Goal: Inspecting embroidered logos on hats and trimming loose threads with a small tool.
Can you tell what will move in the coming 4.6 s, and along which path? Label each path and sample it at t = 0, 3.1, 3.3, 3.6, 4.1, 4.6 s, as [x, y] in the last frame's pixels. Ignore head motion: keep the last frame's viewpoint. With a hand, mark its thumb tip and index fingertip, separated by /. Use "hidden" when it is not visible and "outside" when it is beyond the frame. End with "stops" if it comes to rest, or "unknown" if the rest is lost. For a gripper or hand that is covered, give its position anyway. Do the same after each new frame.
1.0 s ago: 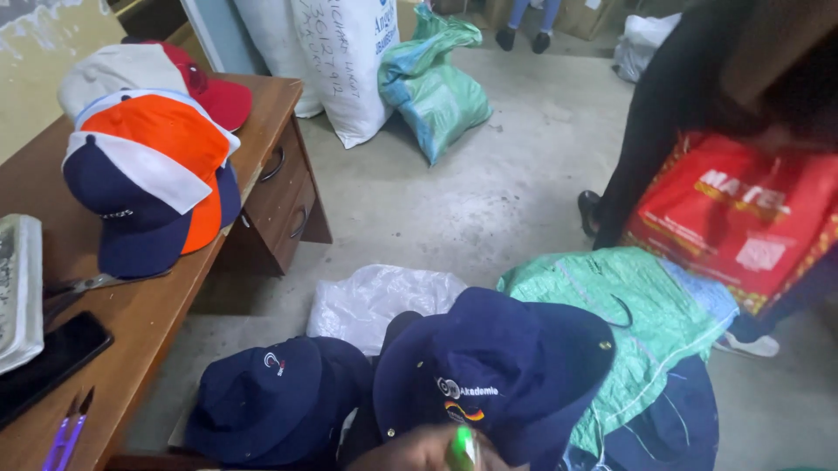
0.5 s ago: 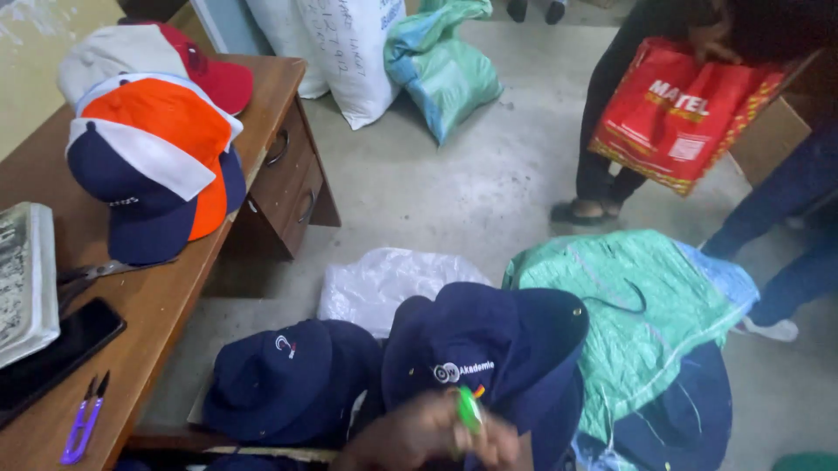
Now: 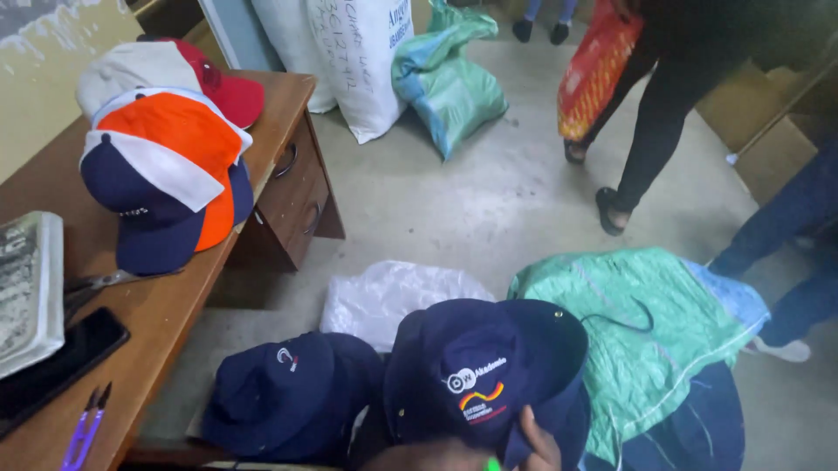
green lighter: [492, 464] [136, 327] stops
purple thread snips: [86, 429] hidden hidden hidden [465, 366] [464, 364]
navy embroidered bucket hat: [484, 379] [479, 362] [477, 360] [481, 364] [489, 361] [484, 367]
left hand: [448, 383]/[460, 357] [171, 398]/[163, 391] unknown
right hand: [528, 417]/[506, 407] [514, 401]/[524, 379] [506, 402]/[508, 371] [507, 400]/[507, 368] [505, 404]/[499, 374] [507, 406]/[496, 380]

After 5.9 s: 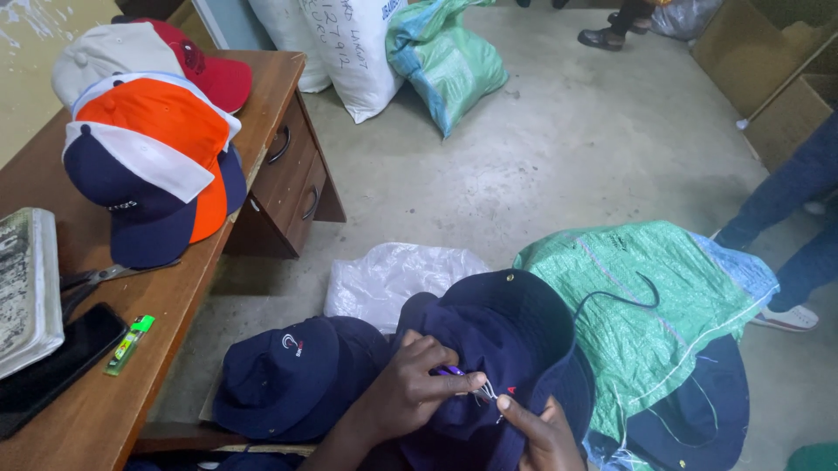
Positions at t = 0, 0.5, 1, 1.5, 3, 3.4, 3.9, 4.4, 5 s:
purple thread snips: [454, 374] [456, 374] [454, 369] [448, 352] [442, 391] [441, 384] stops
left hand: [459, 389]/[482, 382] [454, 387]/[482, 380] [454, 383]/[479, 372] [455, 372]/[471, 346] [459, 417]/[467, 376] [455, 405]/[463, 367] stops
right hand: [506, 405]/[500, 382] [503, 406]/[497, 374] [508, 408]/[497, 375] [532, 404]/[512, 376] [514, 412]/[503, 380] [521, 406]/[508, 382] stops

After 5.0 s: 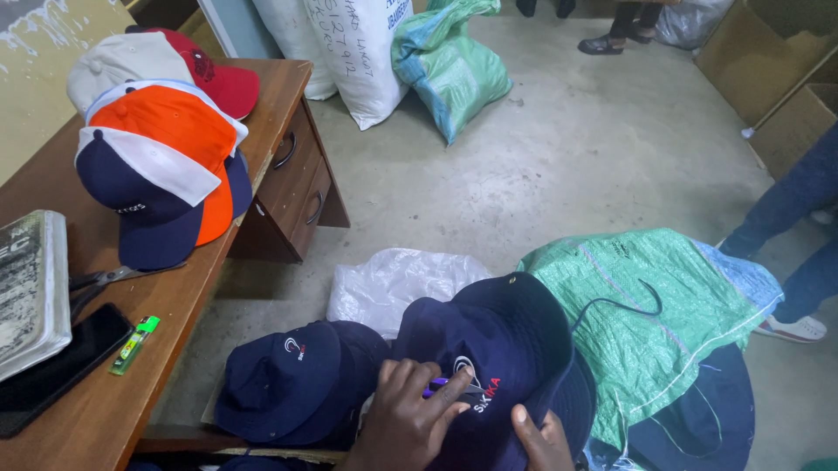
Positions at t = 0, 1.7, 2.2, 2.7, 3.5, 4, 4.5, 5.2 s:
purple thread snips: [446, 386] hidden hidden hidden [465, 410] [433, 409] [430, 361] [475, 400]
navy embroidered bucket hat: [484, 366] hidden hidden [413, 384] [297, 377] stops
navy embroidered bucket hat: hidden hidden hidden hidden [492, 389] [471, 364] [489, 384] [490, 380]
left hand: [457, 404]/[469, 369] [421, 427]/[429, 409] [373, 364]/[353, 319] [356, 377]/[352, 354] [482, 427]/[479, 372] [463, 385]/[461, 371] [452, 360]/[441, 334] [473, 414]/[479, 391]

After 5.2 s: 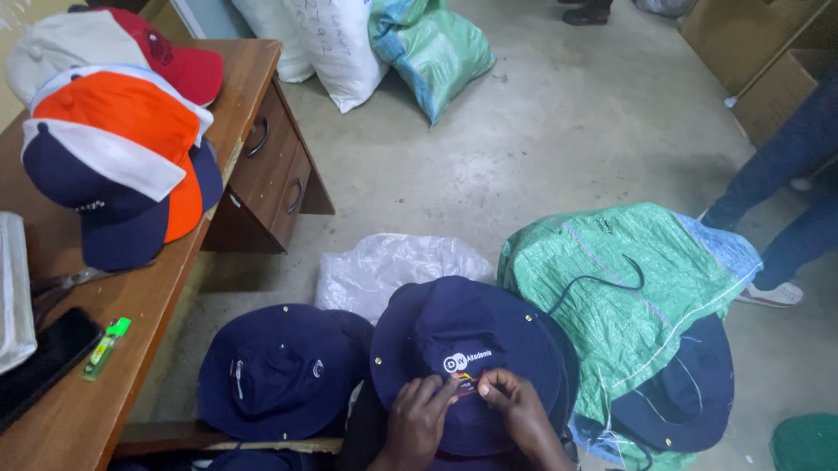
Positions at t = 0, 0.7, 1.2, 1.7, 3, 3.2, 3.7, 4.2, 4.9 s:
purple thread snips: [452, 387] [446, 437] [476, 438] [407, 432] [444, 413] [443, 416] [452, 419] [448, 409] [450, 406]
navy embroidered bucket hat: [467, 365] [467, 361] [466, 363] [532, 325] [490, 358] [489, 361] [492, 362] [496, 360] [489, 360]
left hand: [451, 400]/[455, 377] [438, 432]/[453, 420] [484, 433]/[475, 438] [445, 434]/[461, 411] [443, 425]/[452, 395] [442, 427]/[450, 398] [457, 429]/[461, 401] [454, 416]/[459, 401] [457, 411]/[459, 397]
right hand: [483, 391]/[478, 392] [541, 390]/[538, 416] unknown

